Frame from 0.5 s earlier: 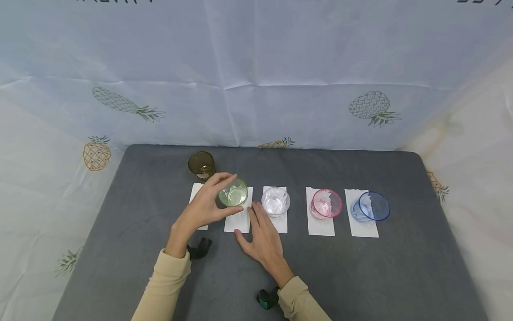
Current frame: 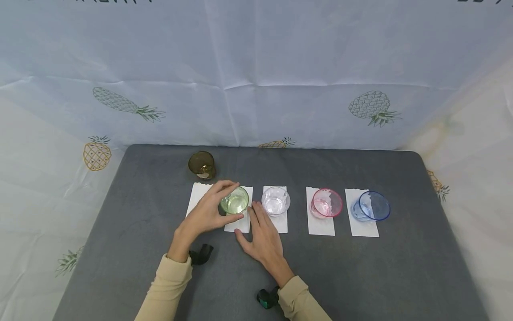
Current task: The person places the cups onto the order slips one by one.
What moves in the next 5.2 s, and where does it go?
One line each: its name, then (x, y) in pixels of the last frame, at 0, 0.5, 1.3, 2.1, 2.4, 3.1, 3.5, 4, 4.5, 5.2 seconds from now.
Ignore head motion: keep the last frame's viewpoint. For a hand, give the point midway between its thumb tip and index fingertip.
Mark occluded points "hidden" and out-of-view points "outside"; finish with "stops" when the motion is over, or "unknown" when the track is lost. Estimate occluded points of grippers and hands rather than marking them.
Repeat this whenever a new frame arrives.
left hand: (239, 201) (239, 202) (240, 200) (240, 201) (240, 201) (222, 182) (203, 166) stops

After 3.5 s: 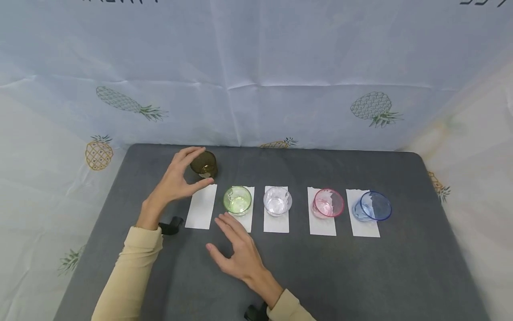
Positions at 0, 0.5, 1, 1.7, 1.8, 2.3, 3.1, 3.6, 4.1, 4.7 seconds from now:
brown translucent cup: (204, 164) (204, 164) (204, 164) (203, 164) (203, 164) (201, 163) (195, 170) (193, 185) (195, 193) (193, 196)
left hand: (205, 166) (203, 165) (205, 164) (205, 165) (204, 165) (203, 162) (196, 170) (194, 186) (195, 194) (193, 197)
right hand: (210, 235) (199, 228) (202, 224) (203, 219) stops

